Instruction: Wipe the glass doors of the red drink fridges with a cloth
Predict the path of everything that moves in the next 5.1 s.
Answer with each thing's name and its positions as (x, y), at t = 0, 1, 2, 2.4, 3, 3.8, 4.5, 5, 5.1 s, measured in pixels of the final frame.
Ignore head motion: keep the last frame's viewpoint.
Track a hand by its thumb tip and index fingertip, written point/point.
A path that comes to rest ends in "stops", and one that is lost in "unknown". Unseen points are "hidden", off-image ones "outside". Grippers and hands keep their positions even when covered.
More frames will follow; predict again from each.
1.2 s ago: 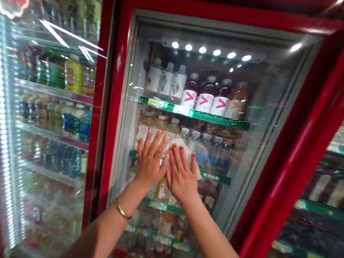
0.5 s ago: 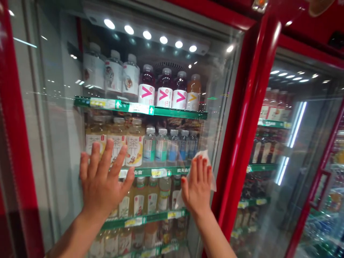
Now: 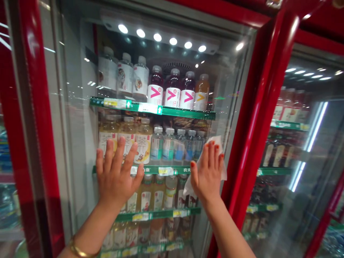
white cleaning cloth: (209, 163) (193, 181) (179, 171) (133, 192) (135, 169) (153, 194) (198, 173) (195, 169) (188, 180)
left hand: (141, 163)/(136, 145) (121, 187)/(116, 172) (108, 196)/(106, 180) (101, 215)/(84, 194) (95, 226)/(70, 209) (100, 213)/(80, 200) (144, 177)/(141, 160) stops
right hand: (192, 161)/(206, 145) (180, 180)/(196, 167) (161, 178)/(164, 162) (113, 209)/(103, 195) (110, 188)/(107, 168) (134, 210)/(130, 191) (184, 172)/(199, 158) (180, 173)/(193, 157) (170, 187)/(176, 171)

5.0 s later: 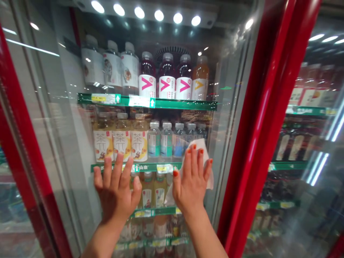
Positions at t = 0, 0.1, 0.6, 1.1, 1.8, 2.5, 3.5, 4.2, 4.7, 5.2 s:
white cleaning cloth: (193, 166) (186, 179) (191, 188) (177, 194) (205, 177) (151, 166) (147, 171) (135, 201) (124, 197) (131, 199)
left hand: (138, 175)/(132, 159) (137, 175)/(131, 160) (137, 177)/(131, 160) (139, 176)/(132, 161) (133, 199)/(121, 188) (120, 200)/(111, 187) (105, 205)/(94, 196) (97, 208)/(82, 197) (102, 208)/(87, 190) (104, 201)/(88, 189)
right hand: (178, 171)/(190, 153) (168, 186)/(172, 169) (175, 192)/(179, 178) (160, 201)/(161, 189) (190, 174)/(203, 158) (134, 180)/(130, 161) (131, 181)/(131, 162) (120, 214)/(112, 199) (110, 212)/(98, 197) (116, 217)/(107, 201)

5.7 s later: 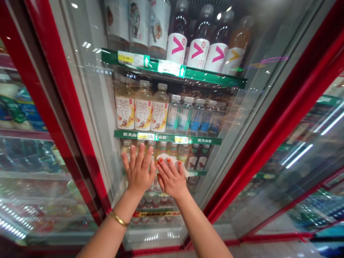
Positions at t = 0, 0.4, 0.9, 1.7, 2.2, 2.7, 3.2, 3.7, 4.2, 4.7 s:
white cleaning cloth: (171, 165) (198, 156) (204, 162) (197, 172) (197, 161) (199, 154) (219, 159) (195, 176) (189, 171) (218, 169)
left hand: (151, 161)/(151, 149) (151, 161)/(152, 150) (150, 162)/(149, 149) (151, 164)/(151, 152) (152, 163)/(150, 152) (152, 163)/(150, 152) (155, 168)/(151, 156) (146, 175)/(143, 163) (142, 166)/(143, 156) unknown
right hand: (161, 173)/(156, 162) (181, 162)/(190, 148) (188, 167)/(197, 155) (184, 173)/(190, 165) (182, 164)/(194, 154) (184, 158)/(190, 144) (204, 162)/(220, 150) (198, 177)/(214, 169) (189, 167)/(207, 161) (238, 172)/(244, 166)

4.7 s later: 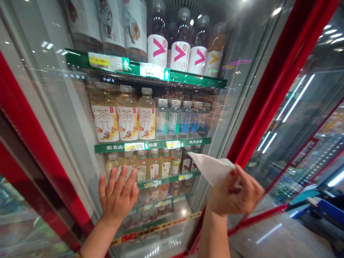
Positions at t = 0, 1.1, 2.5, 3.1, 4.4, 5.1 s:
white cleaning cloth: (215, 171) (200, 159) (166, 164) (167, 185) (182, 163) (191, 180)
right hand: (233, 170)/(238, 164) (192, 168)/(206, 155) (153, 176)/(157, 161) (156, 189)/(149, 178) (168, 172)/(178, 159) (179, 184)/(189, 175)

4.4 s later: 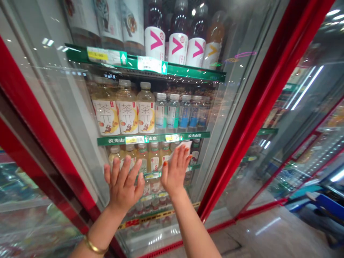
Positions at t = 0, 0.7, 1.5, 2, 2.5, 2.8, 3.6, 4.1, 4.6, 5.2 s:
white cleaning cloth: (181, 156) (189, 171) (196, 137) (210, 133) (170, 147) (144, 160) (111, 169) (126, 175) (156, 161) (211, 119)
left hand: (141, 173)/(140, 164) (146, 167)/(146, 155) (146, 167)/(146, 155) (135, 171)/(129, 159) (127, 182)/(116, 169) (132, 181)/(113, 171) (121, 195)/(92, 192) (126, 196)/(103, 189) (128, 176)/(111, 169) (149, 144)/(138, 127)
right hand: (167, 164)/(177, 151) (178, 176)/(187, 166) (183, 145)/(199, 130) (196, 142)/(214, 129) (156, 160)/(159, 144) (140, 174)/(126, 166) (117, 183)/(94, 177) (130, 186)/(108, 182) (152, 173)/(137, 167) (194, 131)/(209, 113)

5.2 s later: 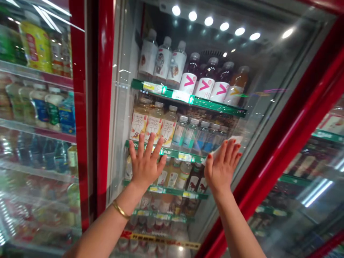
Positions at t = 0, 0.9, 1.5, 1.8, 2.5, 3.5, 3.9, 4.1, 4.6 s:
white cleaning cloth: (225, 149) (214, 170) (232, 163) (208, 181) (216, 178) (197, 170) (206, 180) (177, 166) (151, 159)
left hand: (164, 156)/(161, 140) (163, 156)/(162, 141) (185, 152)/(190, 135) (184, 152)/(190, 136) (185, 152)/(190, 136) (153, 186)/(155, 169) (137, 186)/(133, 176) stops
right hand: (206, 156)/(223, 143) (198, 174)/(213, 164) (216, 167)/(238, 158) (193, 185)/(205, 174) (200, 182)/(218, 176) (180, 174)/(196, 164) (191, 182)/(211, 177) (160, 175)/(170, 162) (142, 173)/(143, 156)

